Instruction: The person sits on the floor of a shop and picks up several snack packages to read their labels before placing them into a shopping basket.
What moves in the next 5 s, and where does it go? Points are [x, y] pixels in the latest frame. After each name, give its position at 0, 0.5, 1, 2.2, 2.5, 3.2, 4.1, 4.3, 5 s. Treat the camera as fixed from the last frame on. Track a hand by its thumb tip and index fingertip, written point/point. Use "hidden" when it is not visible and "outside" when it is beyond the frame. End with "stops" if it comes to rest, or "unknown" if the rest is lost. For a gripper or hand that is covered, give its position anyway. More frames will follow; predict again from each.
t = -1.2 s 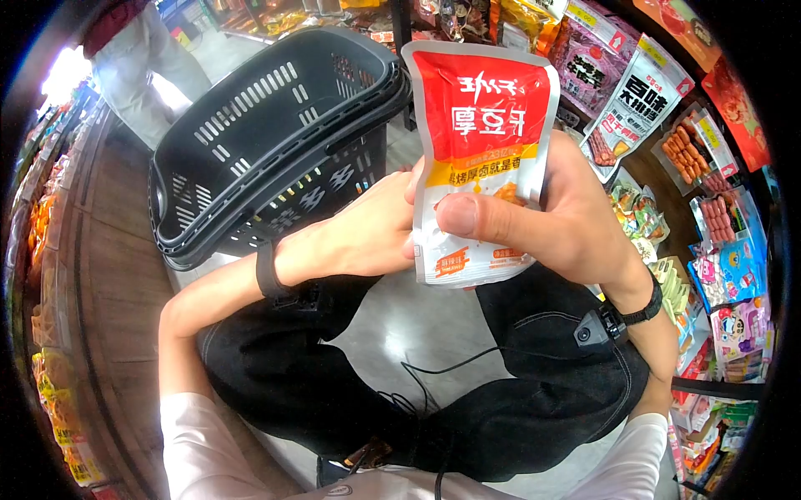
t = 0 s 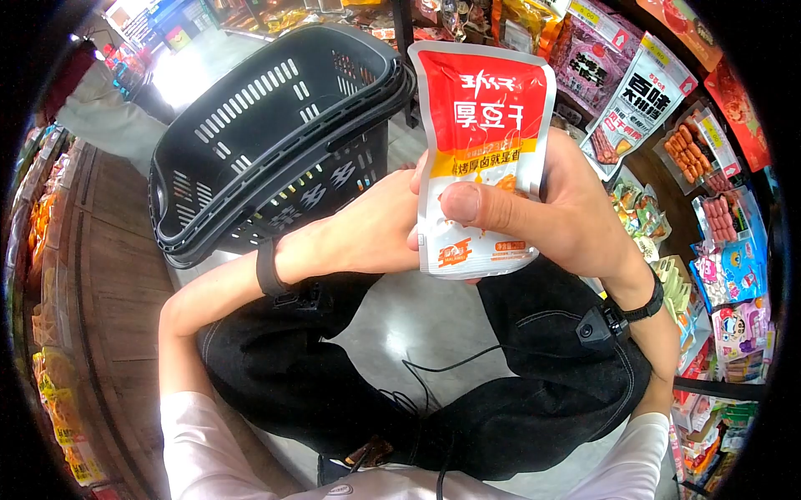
red and white dried tofu snack packet: [481, 162] [480, 163] hidden [480, 161] [492, 134] [476, 106] [485, 119] [491, 121] [468, 151]
left hand: [460, 267]/[481, 211] [460, 265]/[480, 214] [458, 264]/[480, 216] [458, 249]/[478, 214] [424, 198]/[447, 196] [445, 139]/[427, 140] [453, 148]/[457, 155] [450, 153]/[453, 159] [448, 164]/[439, 180]

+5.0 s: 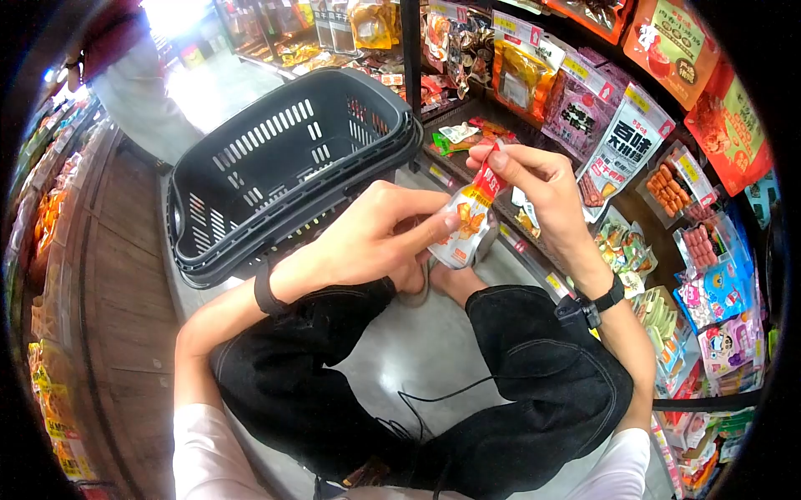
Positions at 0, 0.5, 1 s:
red and white dried tofu snack packet: [471, 206] [463, 212] [442, 207]
left hand: [455, 217]/[446, 229] [436, 201]/[422, 217] [420, 182]/[412, 210]
right hand: [498, 153]/[476, 154] [508, 168]/[491, 172] [498, 182]/[492, 186]

